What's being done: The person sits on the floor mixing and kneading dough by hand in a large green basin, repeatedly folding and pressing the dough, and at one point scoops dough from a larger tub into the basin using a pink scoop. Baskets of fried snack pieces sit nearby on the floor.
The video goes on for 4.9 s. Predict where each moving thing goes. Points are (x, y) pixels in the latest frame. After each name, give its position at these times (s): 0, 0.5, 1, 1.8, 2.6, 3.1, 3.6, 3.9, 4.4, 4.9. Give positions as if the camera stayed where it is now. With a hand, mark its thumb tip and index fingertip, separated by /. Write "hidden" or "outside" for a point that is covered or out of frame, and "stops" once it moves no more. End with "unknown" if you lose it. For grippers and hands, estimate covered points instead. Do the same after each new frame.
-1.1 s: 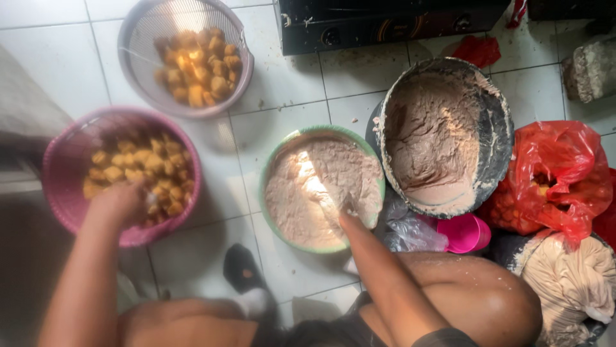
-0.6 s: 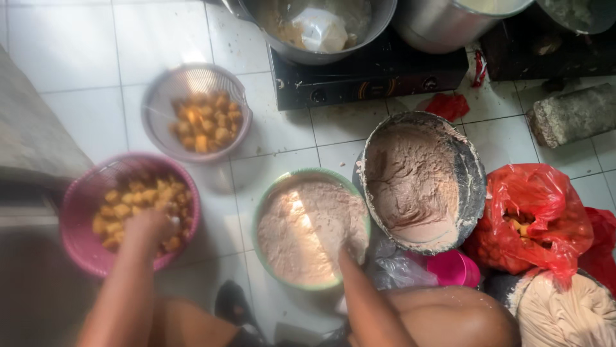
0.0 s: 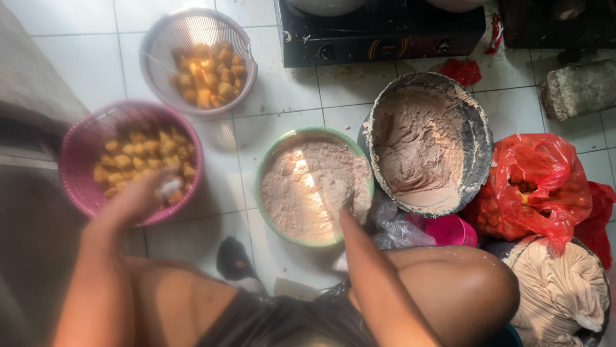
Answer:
left hand: (172, 192)/(179, 169) (219, 185)/(218, 167) (221, 187)/(221, 168) (220, 190)/(218, 169) (241, 223)/(243, 203) (242, 210)/(241, 189) (241, 201)/(240, 179) (237, 203)/(242, 178) (236, 204)/(239, 179) (236, 212)/(239, 184)

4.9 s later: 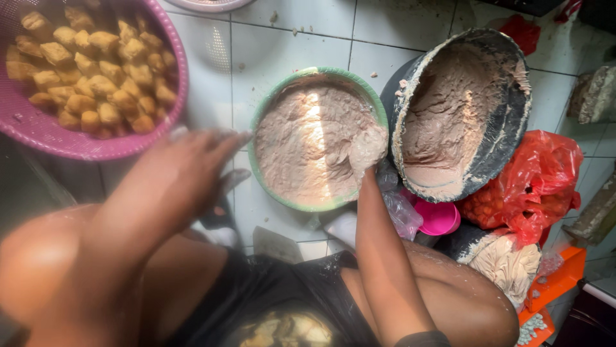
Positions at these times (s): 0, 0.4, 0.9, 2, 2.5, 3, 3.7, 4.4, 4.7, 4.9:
batch of pinkish dough: (317, 144) (317, 147) (317, 153) (317, 143) (318, 141) (321, 139) (314, 145) (314, 155) (316, 155) (316, 160)
left hand: (236, 175)/(243, 136) (235, 209)/(240, 159) (235, 234)/(243, 172) (237, 242)/(251, 191) (218, 252)/(241, 190) (213, 250)/(237, 188) (247, 153)/(244, 133) (241, 169)/(245, 147) (252, 138)/(249, 118) (255, 139)/(254, 118)
right hand: (358, 131)/(362, 131) (322, 143)/(339, 129) (310, 155)/(318, 149) (325, 142)/(332, 136) (327, 151)/(334, 146) (355, 159)/(361, 158) (335, 155)/(339, 142) (301, 112)/(307, 111) (342, 121)/(346, 117) (334, 119)/(340, 113)

